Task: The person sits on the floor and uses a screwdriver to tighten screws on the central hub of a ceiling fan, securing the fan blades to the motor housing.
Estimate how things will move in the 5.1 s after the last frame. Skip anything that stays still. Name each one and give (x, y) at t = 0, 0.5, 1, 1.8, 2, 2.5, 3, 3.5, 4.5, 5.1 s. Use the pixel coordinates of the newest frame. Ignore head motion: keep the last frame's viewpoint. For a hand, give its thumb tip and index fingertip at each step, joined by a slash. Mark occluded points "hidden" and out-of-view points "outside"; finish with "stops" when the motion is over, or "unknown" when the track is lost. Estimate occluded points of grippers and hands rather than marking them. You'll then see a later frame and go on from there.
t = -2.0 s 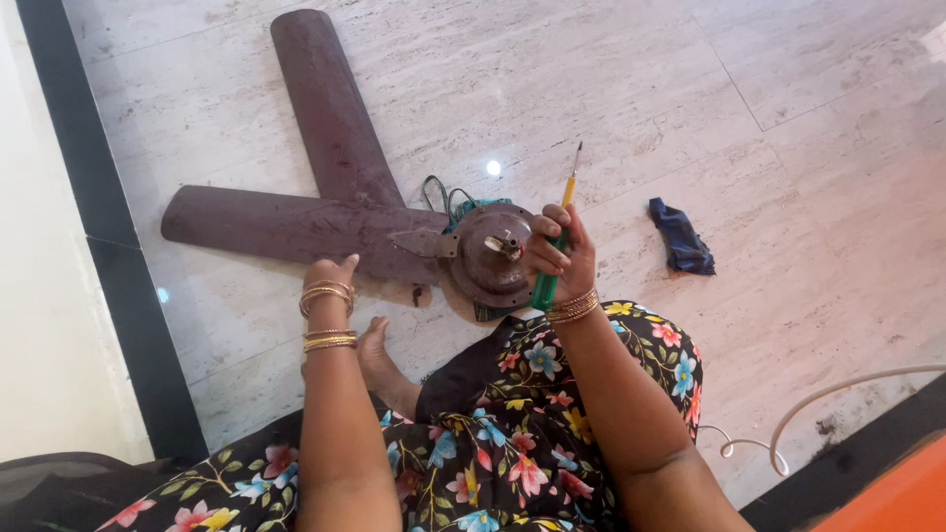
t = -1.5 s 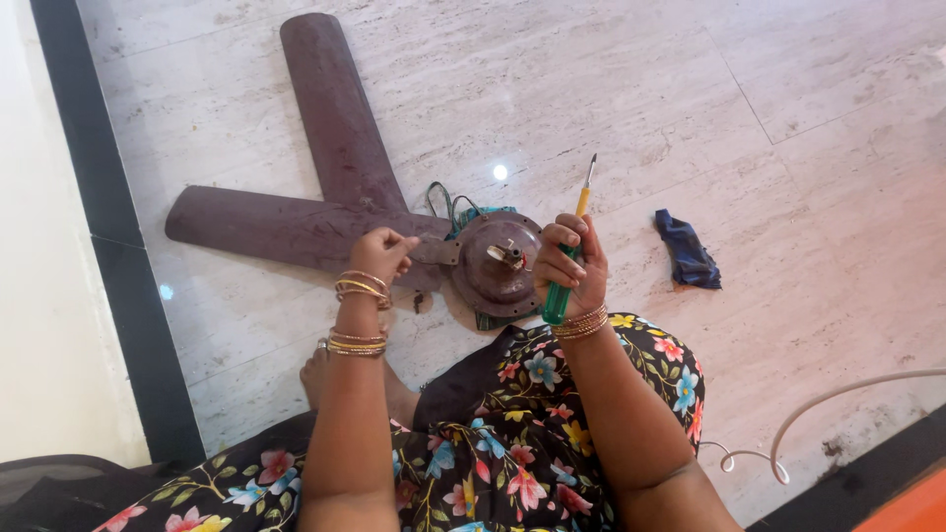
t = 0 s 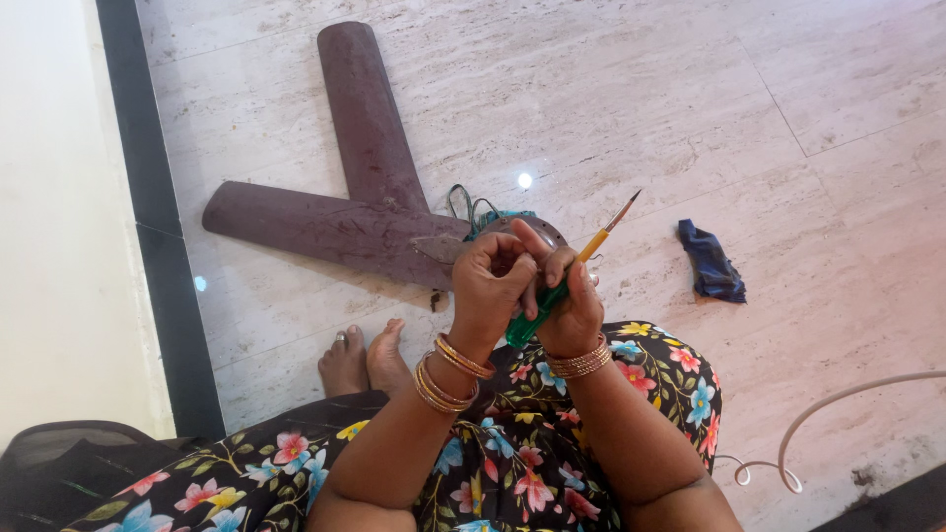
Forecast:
green and yellow screwdriver: (572, 269) (583, 265) (575, 262) (531, 250) (531, 249) (550, 240) (548, 240) (537, 248) (528, 249) (491, 257)
small metal screw: hidden (539, 263) (514, 246) (502, 243) (476, 250) (475, 253) (476, 255) (479, 257) (481, 257) hidden
left hand: (529, 254)/(528, 256) (532, 255)/(534, 254) (503, 231)/(507, 229) (494, 242)/(498, 241) (474, 237)/(475, 235) (472, 254)/(472, 248) stops
right hand: (589, 258)/(558, 279) (607, 244)/(590, 267) (593, 244)/(577, 265) (503, 250)/(502, 241) (508, 245)/(505, 234) (534, 227)/(531, 217) (532, 227)/(529, 218) (529, 230)/(528, 214) (510, 239)/(506, 235) (481, 254)/(483, 251)

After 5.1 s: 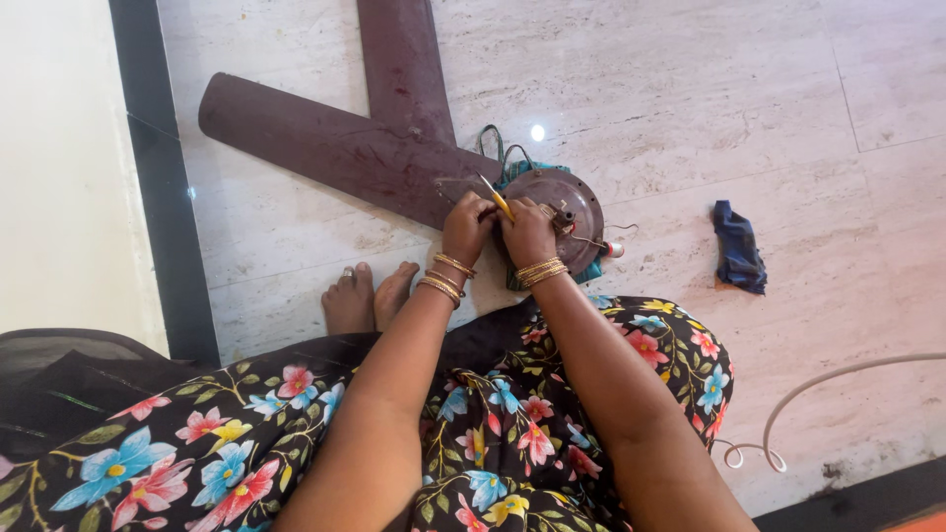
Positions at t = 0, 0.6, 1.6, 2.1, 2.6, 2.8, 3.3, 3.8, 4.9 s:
green and yellow screwdriver: (511, 216) (510, 218) (503, 215) (501, 213) (502, 213) (496, 213) (499, 211) (533, 205) (510, 204)
maroon fan blade: (340, 149) (340, 149) (354, 158) (354, 166) (355, 171) (348, 172) (337, 163) stops
left hand: (495, 212)/(493, 208) (495, 215)/(488, 213) (385, 210)/(362, 218) (403, 212)/(396, 221) (397, 211)/(389, 224) (407, 197)/(393, 210) (484, 216)/(485, 205) (490, 219)/(488, 204) (506, 204)/(505, 186)
right hand: (502, 211)/(503, 207) (502, 215)/(503, 210) (496, 216)/(504, 213) (495, 217)/(502, 212) (497, 219)/(501, 214) (492, 217)/(499, 215) (495, 218)/(501, 212) (529, 190)/(541, 161) (506, 218)/(508, 178)

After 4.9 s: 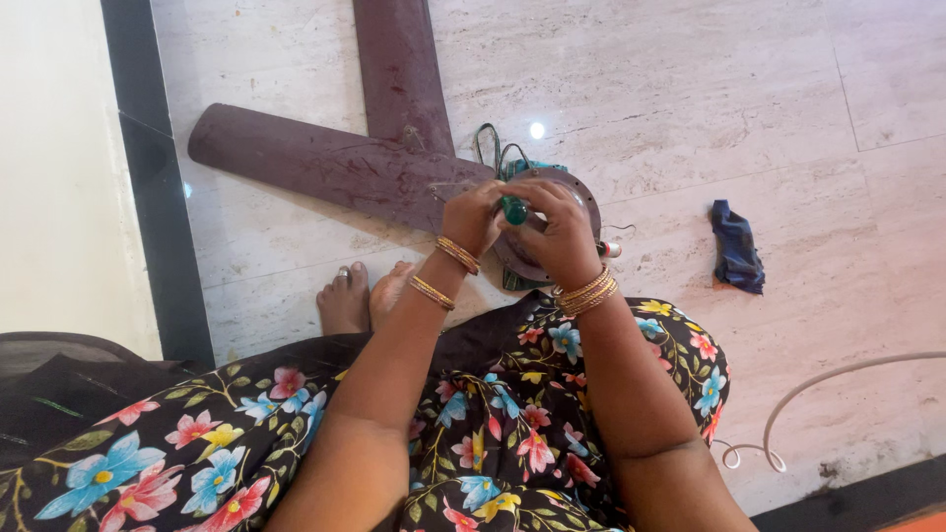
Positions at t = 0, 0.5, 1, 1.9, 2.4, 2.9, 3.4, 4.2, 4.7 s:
green and yellow screwdriver: (511, 208) (545, 183) (541, 188) (529, 194) (527, 195) (527, 195) (523, 196) (523, 193) (518, 199)
left hand: (507, 207)/(507, 189) (494, 214)/(493, 204) stops
right hand: (507, 223)/(510, 183) (539, 185)/(558, 169) (531, 188)/(553, 170) (527, 186)/(549, 159) (524, 183)/(548, 161) (523, 185)/(548, 163) (522, 196)/(528, 163) (514, 193)/(533, 170) (506, 207)/(510, 174)

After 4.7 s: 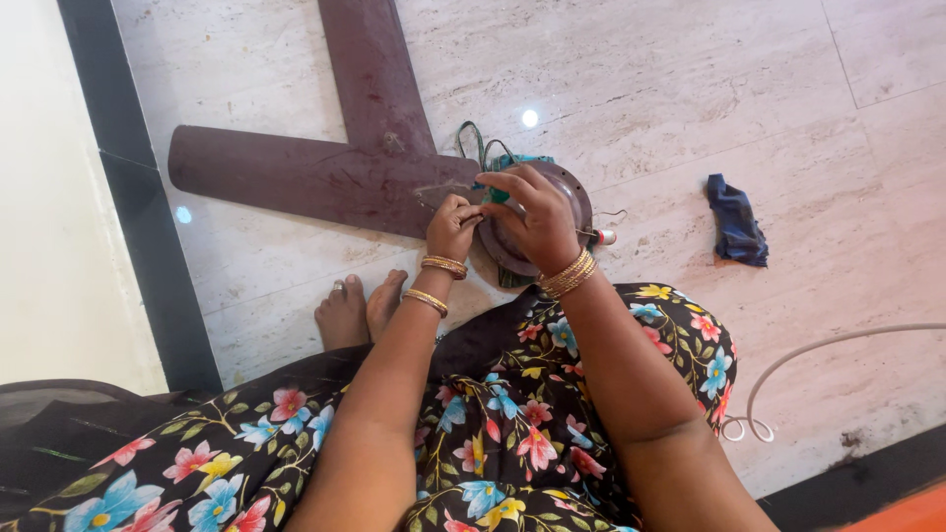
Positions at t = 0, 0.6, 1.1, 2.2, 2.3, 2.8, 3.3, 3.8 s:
green and yellow screwdriver: (495, 198) (503, 193) (505, 193) (482, 182) (481, 181) (486, 183) (480, 189) (480, 189)
left hand: (482, 218)/(480, 209) (482, 220)/(483, 208) (485, 222)/(483, 210) (502, 197)/(494, 169) (499, 192)/(487, 166) (504, 190)/(489, 170) (500, 194)/(499, 179) (501, 192)/(499, 173)
right hand: (484, 207)/(484, 174) (493, 192)/(500, 164) (486, 200)/(500, 174) (518, 184)/(508, 151) (506, 203)/(494, 169) (484, 202)/(499, 197) (477, 209)/(488, 185) (485, 200)/(489, 179)

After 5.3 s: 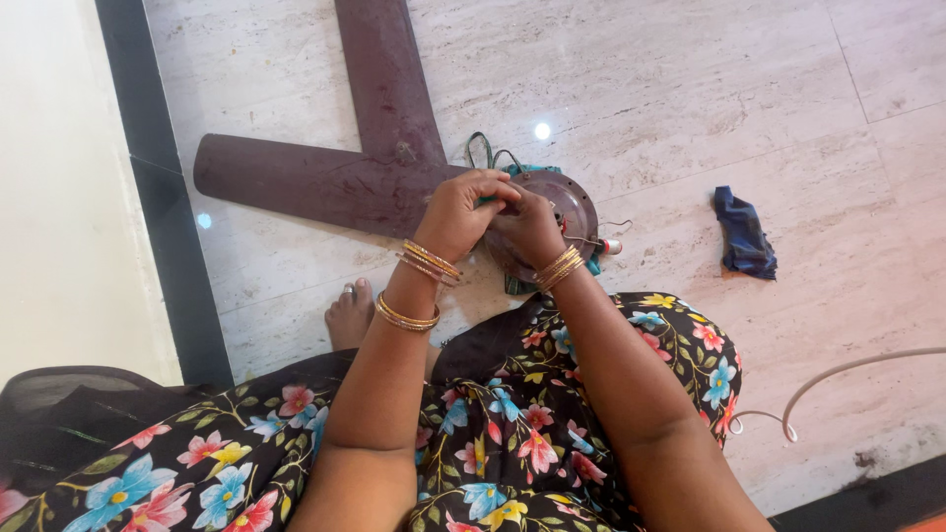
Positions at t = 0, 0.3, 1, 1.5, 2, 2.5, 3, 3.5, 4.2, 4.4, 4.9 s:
right hand: (489, 214)/(488, 190) (492, 216)/(489, 188) (488, 218)/(489, 193) (492, 221)/(490, 197) (491, 217)/(494, 203) (492, 215)/(491, 204) (490, 216)/(492, 204) (491, 217)/(491, 203) (490, 221)/(490, 213) stops

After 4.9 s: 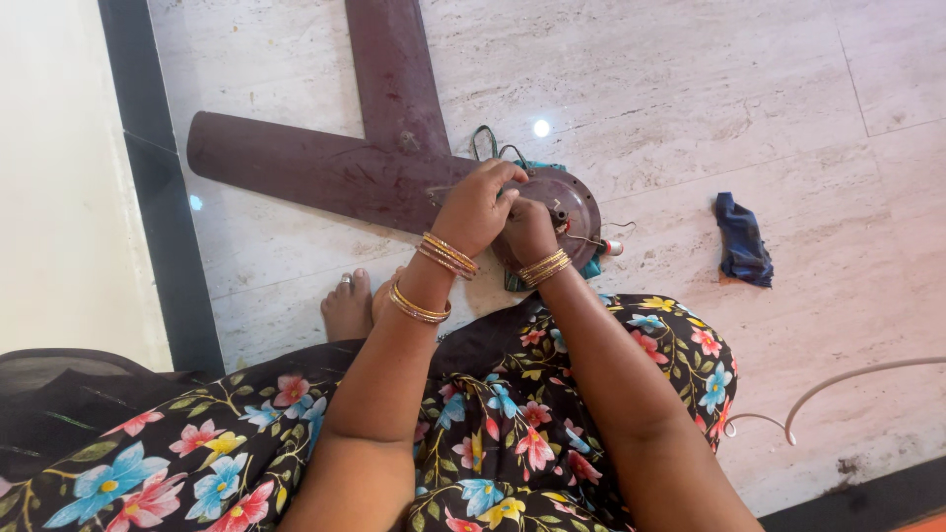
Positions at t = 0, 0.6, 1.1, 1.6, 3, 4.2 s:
green and yellow screwdriver: (506, 192) (505, 190) (507, 190) (506, 187) (506, 182) (538, 188)
left hand: (515, 191)/(519, 178) (511, 187)/(517, 176) (512, 189)/(520, 177) (514, 188)/(517, 175) (525, 195)/(513, 165) (486, 269)/(447, 232)
right hand: (496, 212)/(498, 212) (497, 211)/(497, 209) (494, 211)/(495, 209) (492, 210)/(495, 202) (512, 212)/(527, 159) (526, 183)/(546, 133)

